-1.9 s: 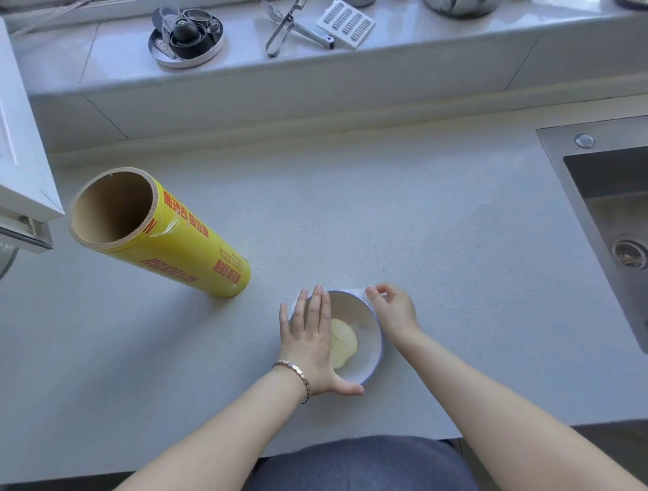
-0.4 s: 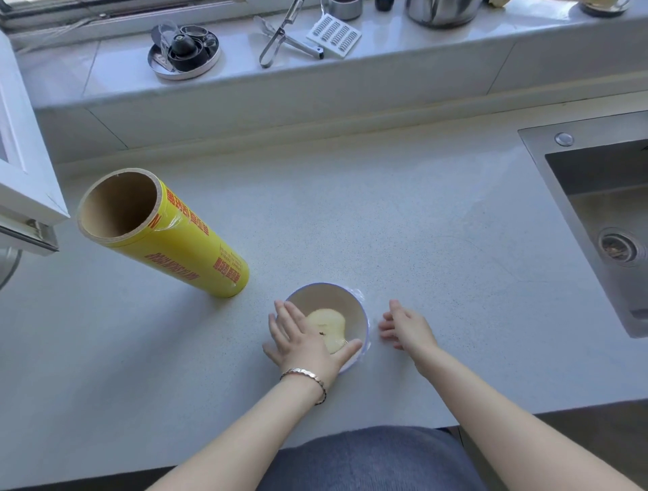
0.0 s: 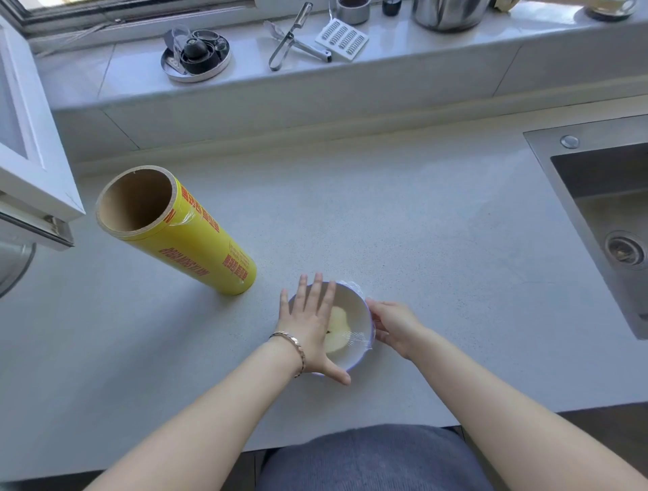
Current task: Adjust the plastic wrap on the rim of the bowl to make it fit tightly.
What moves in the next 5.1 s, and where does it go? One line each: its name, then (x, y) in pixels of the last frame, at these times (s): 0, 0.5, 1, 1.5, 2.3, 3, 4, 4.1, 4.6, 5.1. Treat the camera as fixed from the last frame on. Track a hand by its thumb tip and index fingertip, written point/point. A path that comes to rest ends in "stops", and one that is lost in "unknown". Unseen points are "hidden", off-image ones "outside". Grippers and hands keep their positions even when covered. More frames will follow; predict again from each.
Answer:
left hand: (351, 377)/(329, 275) (356, 374)/(330, 278) (354, 372)/(328, 278) (365, 356)/(307, 278) (354, 366)/(332, 274) (359, 363)/(329, 272) (348, 371)/(319, 274) (348, 371)/(319, 274) (350, 368)/(320, 274) (352, 366)/(320, 274)
right hand: (362, 300)/(360, 311) (373, 279)/(376, 294) (375, 290)/(399, 301) (373, 290)/(366, 315) (377, 279)/(372, 286) (380, 284)/(378, 293) (360, 303)/(361, 314) (361, 303)/(361, 313) (368, 292)/(373, 306) (369, 281)/(383, 307)

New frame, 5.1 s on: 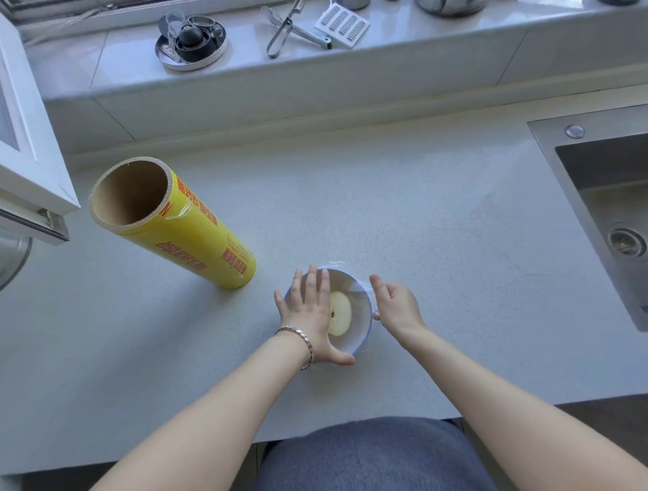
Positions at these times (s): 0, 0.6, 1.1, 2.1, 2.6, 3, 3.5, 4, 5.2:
white blue-rimmed bowl with apple half: (331, 314) (331, 312) (325, 316) (325, 315) (325, 315) (328, 323) (324, 346) (320, 350) (328, 357)
clear plastic wrap sheet: (337, 308) (336, 306) (330, 311) (332, 312) (329, 312) (328, 320) (322, 336) (322, 337) (328, 344)
left hand: (353, 359)/(321, 268) (367, 345)/(309, 271) (350, 359)/(314, 264) (353, 354)/(309, 266) (352, 332)/(301, 262) (286, 279)/(299, 312) (314, 297)/(303, 304) (309, 307)/(305, 301) (324, 294)/(311, 261)
right hand: (370, 274)/(384, 301) (373, 273)/(378, 298) (363, 293)/(358, 305) (385, 289)/(379, 302) (376, 286)/(370, 308) (359, 306)/(348, 311) (350, 292)/(339, 300) (349, 274)/(353, 298) (331, 307)/(310, 300)

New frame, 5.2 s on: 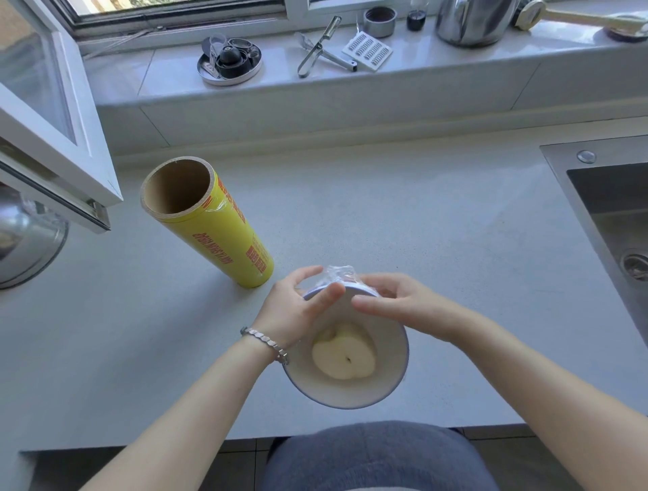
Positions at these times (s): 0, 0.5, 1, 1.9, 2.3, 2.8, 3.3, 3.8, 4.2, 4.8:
white blue-rimmed bowl with apple half: (345, 347) (339, 350) (343, 344) (340, 350) (345, 328) (360, 346) (356, 347) (361, 347) (354, 346) (359, 323)
clear plastic wrap sheet: (345, 335) (342, 342) (345, 335) (341, 342) (345, 323) (361, 340) (357, 341) (362, 342) (356, 340) (360, 319)
left hand: (345, 287)/(331, 259) (328, 294)/(321, 313) (328, 294)/(333, 307) (322, 295)/(330, 310) (308, 276)/(329, 283) (352, 274)/(348, 299) (351, 290)/(348, 317) (343, 280)/(342, 315) (332, 285)/(343, 296) (311, 268)/(333, 291)
right hand: (351, 298)/(330, 293) (348, 282)/(356, 294) (353, 262)/(362, 275) (365, 290)/(331, 290) (371, 311)/(354, 296) (361, 293)/(354, 299) (356, 276)/(367, 290) (371, 271)/(338, 275) (417, 264)/(350, 267) (384, 285)/(365, 294)

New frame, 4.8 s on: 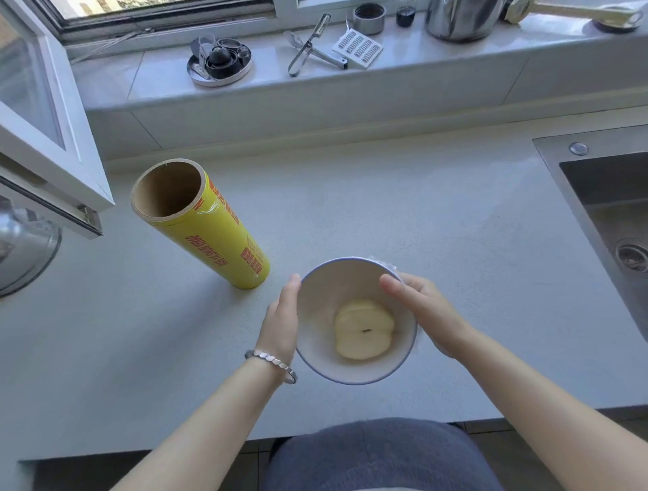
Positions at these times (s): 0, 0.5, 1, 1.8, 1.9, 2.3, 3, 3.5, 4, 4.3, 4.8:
white blue-rimmed bowl with apple half: (355, 321) (352, 349) (352, 360) (347, 351) (348, 352) (341, 325) (350, 351) (348, 362) (353, 367) (352, 375) (358, 366)
clear plastic wrap sheet: (356, 317) (353, 343) (353, 353) (347, 346) (348, 347) (342, 321) (351, 345) (351, 355) (355, 358) (354, 368) (359, 359)
left hand: (305, 267)/(329, 289) (320, 275)/(343, 288) (329, 291)/(349, 298) (316, 280)/(329, 309) (320, 282)/(338, 302) (287, 272)/(313, 267) (333, 291)/(335, 309) (341, 309)/(350, 310) (344, 307)/(344, 328) (350, 315)/(347, 337) (342, 307)/(357, 311)
right hand: (379, 283)/(361, 292) (366, 291)/(349, 301) (359, 283)/(369, 297) (371, 245)/(349, 256) (347, 273)/(320, 285) (384, 295)/(354, 299) (353, 285)/(357, 292) (376, 314)/(373, 312) (377, 310)/(377, 315) (353, 311)/(375, 325) (352, 301)/(372, 312)

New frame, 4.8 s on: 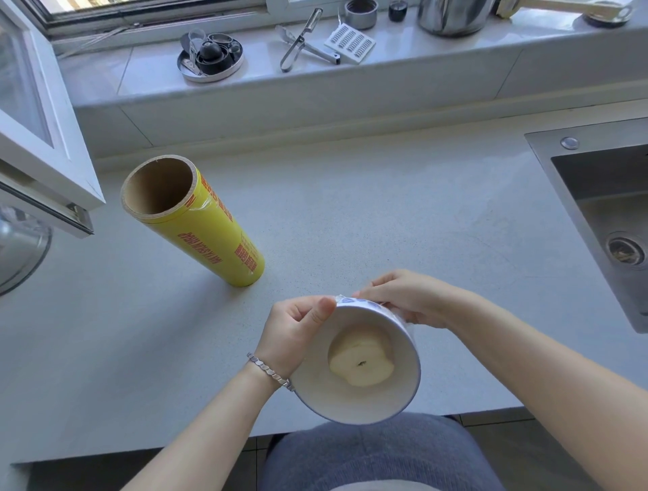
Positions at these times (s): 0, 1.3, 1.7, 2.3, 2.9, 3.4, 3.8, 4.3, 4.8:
white blue-rimmed bowl with apple half: (353, 360) (347, 346) (351, 355) (356, 366) (352, 365) (344, 328) (339, 341) (337, 350) (353, 355)
clear plastic wrap sheet: (354, 354) (348, 340) (352, 348) (357, 360) (353, 359) (345, 323) (340, 336) (339, 342) (354, 348)
left hand: (337, 302)/(352, 306) (325, 275)/(341, 300) (340, 301)/(344, 303) (337, 311)/(347, 305) (329, 306)/(342, 312) (290, 269)/(317, 276) (309, 271)/(325, 298) (328, 295)/(335, 302) (333, 298)/(347, 299)
right hand: (347, 297)/(366, 307) (354, 288)/(339, 295) (353, 287)/(359, 295) (343, 301)/(358, 317) (368, 282)/(336, 305) (365, 293)/(351, 300) (359, 277)/(346, 287) (352, 265)/(361, 289) (356, 293)/(358, 299)

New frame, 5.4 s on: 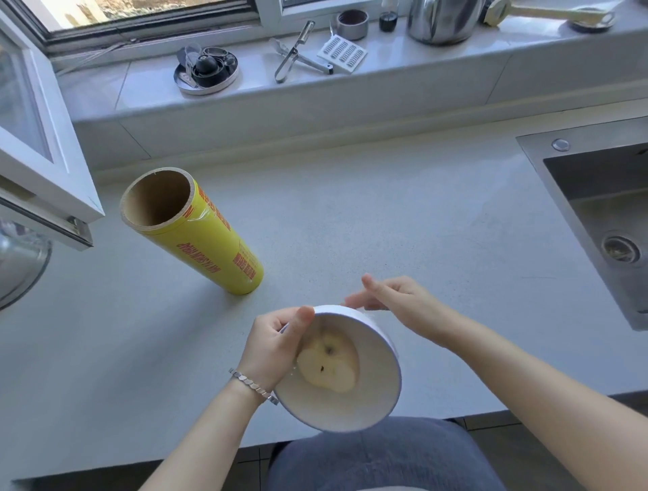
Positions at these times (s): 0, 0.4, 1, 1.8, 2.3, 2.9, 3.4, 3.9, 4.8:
white blue-rimmed bowl with apple half: (336, 370) (332, 353) (334, 348) (345, 340) (348, 371) (340, 355) (354, 373) stops
clear plastic wrap sheet: (338, 363) (334, 348) (335, 343) (345, 335) (347, 365) (342, 349) (355, 365) stops
left hand: (319, 308)/(308, 332) (310, 294)/(296, 338) (288, 294)/(295, 310) (307, 269)/(329, 284) (324, 307)/(341, 318) (333, 297)/(330, 303) (344, 323)/(344, 311) (346, 322)/(342, 308) (338, 313)/(349, 313)
right hand: (356, 276)/(338, 306) (355, 295)/(362, 314) (363, 262)/(344, 262) (345, 302)/(344, 288) (346, 314)/(346, 315) (331, 292)/(346, 298) (361, 267)/(364, 287) (337, 290)/(355, 304) (340, 304)/(366, 307)

